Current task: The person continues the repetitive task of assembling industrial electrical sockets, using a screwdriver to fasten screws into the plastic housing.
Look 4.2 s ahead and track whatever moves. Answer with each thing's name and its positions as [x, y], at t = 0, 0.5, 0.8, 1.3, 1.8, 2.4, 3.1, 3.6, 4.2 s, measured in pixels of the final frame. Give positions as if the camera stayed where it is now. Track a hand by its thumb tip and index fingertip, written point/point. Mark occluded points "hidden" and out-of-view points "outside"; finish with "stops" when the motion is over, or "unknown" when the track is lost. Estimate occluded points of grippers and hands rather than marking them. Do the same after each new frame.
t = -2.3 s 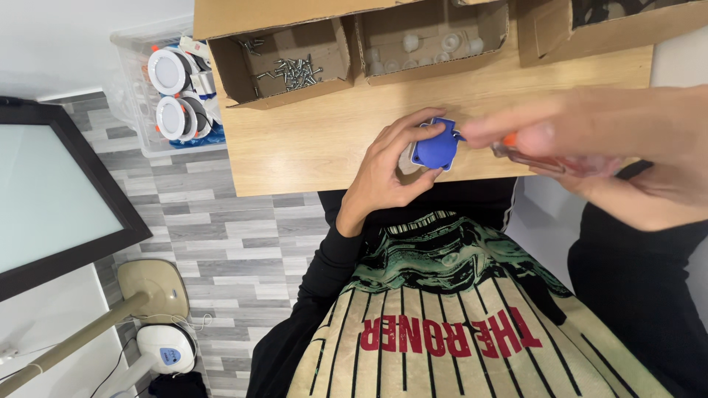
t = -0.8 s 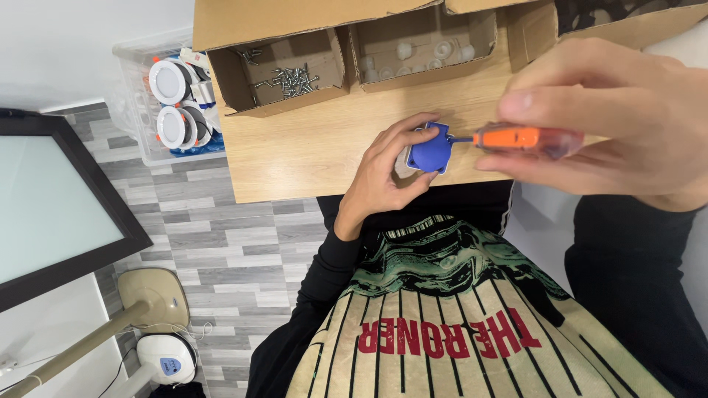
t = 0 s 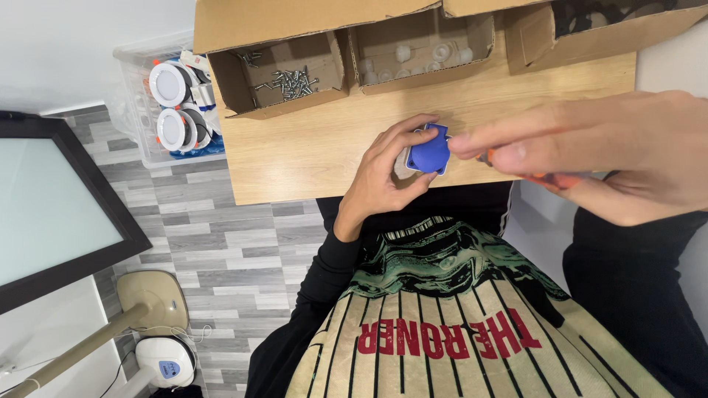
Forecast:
blue-capped industrial socket: [426, 151] [426, 153] [427, 153] [426, 155] [426, 156] [427, 158] [422, 147] [422, 150] [420, 166]
orange-handled screwdriver: [531, 175] [503, 163] [497, 157] [529, 191] [507, 155] [511, 168] [507, 133] [442, 113] [353, 87]
small silver screw: [448, 138] [448, 141] [449, 142] [448, 142] [448, 142] [447, 145] [429, 130] hidden hidden
left hand: [437, 173]/[436, 135] [436, 176]/[436, 137] [438, 176]/[436, 137] [437, 178]/[435, 139] [437, 180]/[435, 141] [439, 181]/[435, 142] [441, 171]/[414, 132] [444, 176]/[415, 136] [441, 179]/[418, 149]
right hand: [551, 156]/[487, 154] [504, 175]/[491, 138] [452, 143]/[495, 128] [535, 164]/[498, 167] [480, 169]/[503, 131] [531, 166]/[491, 157] [469, 130]/[498, 126] unknown

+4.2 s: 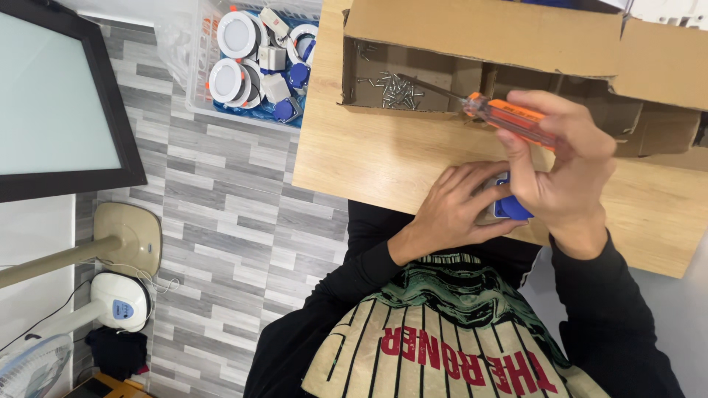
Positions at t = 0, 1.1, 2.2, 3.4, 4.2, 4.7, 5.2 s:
orange-handled screwdriver: [503, 116] [539, 148] [596, 218] [605, 226] [601, 227] [599, 225] [686, 267]
small silver screw: hidden [419, 79] [437, 179] [447, 191] [444, 193] [443, 196] [480, 239]
left hand: [524, 220]/[514, 187] [519, 219]/[519, 175] [431, 183]/[436, 167] [444, 194]/[445, 187] [441, 195]/[444, 191] [445, 200]/[449, 195] [469, 220]/[481, 200]
right hand: [508, 131]/[540, 118] [545, 159]/[581, 154] [633, 227]/[678, 227] [644, 237]/[685, 233] [638, 236]/[674, 233] [634, 235]/[671, 229] outside

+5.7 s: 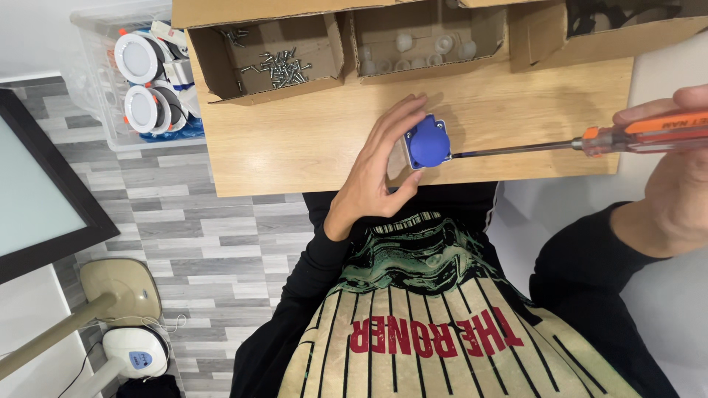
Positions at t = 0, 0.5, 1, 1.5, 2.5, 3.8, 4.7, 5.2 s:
orange-handled screwdriver: [625, 138] [589, 162] [596, 141] [576, 172] [580, 167] [546, 163] [557, 177] [556, 152]
small silver screw: [448, 157] [454, 154] [458, 153] [455, 153] [461, 152] [457, 151] [466, 152] [464, 153]
right hand: [704, 148]/[673, 91] [605, 166]/[578, 132] [535, 109]/[634, 123] [599, 165]/[517, 138] [614, 169]/[580, 152] [532, 181]/[503, 158] [541, 186]/[536, 158] [509, 185]/[557, 130]

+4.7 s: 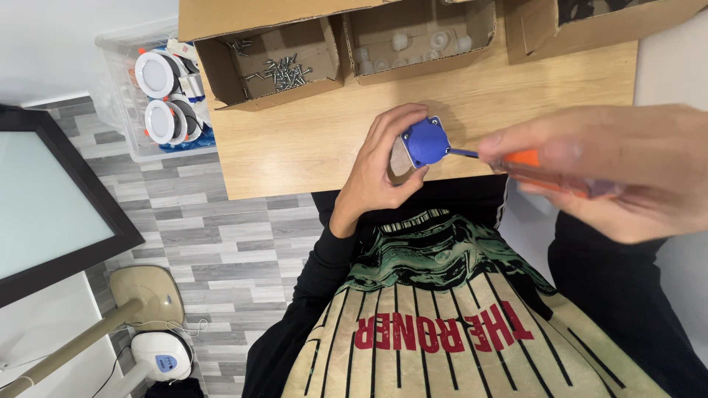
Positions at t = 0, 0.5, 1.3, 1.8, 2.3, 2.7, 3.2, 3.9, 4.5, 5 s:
orange-handled screwdriver: [537, 171] [536, 147] [542, 160] [531, 163] [535, 168] [536, 173] [542, 173] [535, 164] [542, 177] [522, 156]
right hand: [525, 181]/[511, 153] [493, 181]/[535, 125] [488, 172]/[562, 136] [522, 186]/[558, 150] [529, 204]/[529, 151] [471, 195]/[549, 150] [555, 197]/[492, 159] [474, 169]/[536, 138] [554, 167]/[497, 163] [502, 173]/[527, 134]

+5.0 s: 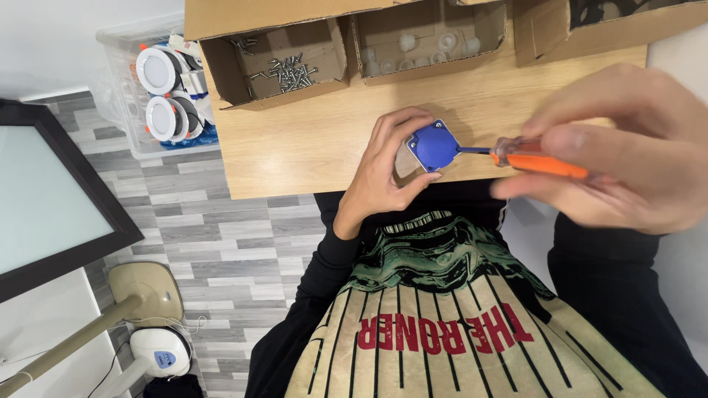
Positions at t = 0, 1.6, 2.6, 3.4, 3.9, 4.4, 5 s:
orange-handled screwdriver: [531, 158] hidden [375, 38] [474, 158] [524, 258] [546, 269] [546, 238]
small silver screw: [439, 125] hidden hidden hidden hidden [419, 129] [419, 129]
small silver screw: [458, 149] [455, 132] hidden hidden hidden [452, 141] [452, 141]
small silver screw: hidden hidden hidden [284, 128] [346, 221] [387, 232] [393, 223]
left hand: [440, 173]/[431, 120] [442, 166]/[410, 126] [439, 166]/[409, 120] [372, 173]/[348, 140] [362, 207]/[347, 194] [380, 222]/[383, 216] [392, 223]/[392, 218]

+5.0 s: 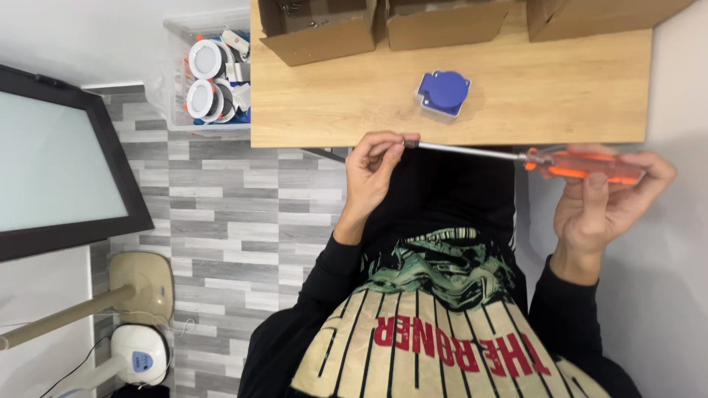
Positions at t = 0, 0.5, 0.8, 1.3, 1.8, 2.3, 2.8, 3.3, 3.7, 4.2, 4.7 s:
blue-capped industrial socket: [442, 94] [442, 94] [442, 94] [442, 94] [440, 102] [441, 110] stops
orange-handled screwdriver: [559, 164] [555, 151] [594, 146] [620, 153] [650, 73] [606, 34] [588, 20] [571, 15] [568, 36] [561, 43] [561, 35]
small silver screw: [402, 143] [410, 144] [419, 156] [435, 177] [473, 98] [462, 82] [463, 86] [463, 66] [467, 78] [467, 79] [467, 71]
left hand: [401, 146]/[402, 141] [407, 148]/[407, 146] [435, 150]/[437, 152] [432, 103]/[440, 69] [433, 120]/[452, 69] [441, 128]/[453, 74] [446, 129]/[455, 78] [448, 127]/[456, 77] [451, 128]/[455, 77] stops
right hand: [597, 169]/[626, 156] [591, 155]/[611, 145] [631, 141]/[649, 129] [662, 150]/outside outside/[695, 34] [642, 27]/outside [542, 36]/outside [559, 54]/outside [521, 69]/[559, 9] [509, 68]/outside [535, 74]/outside

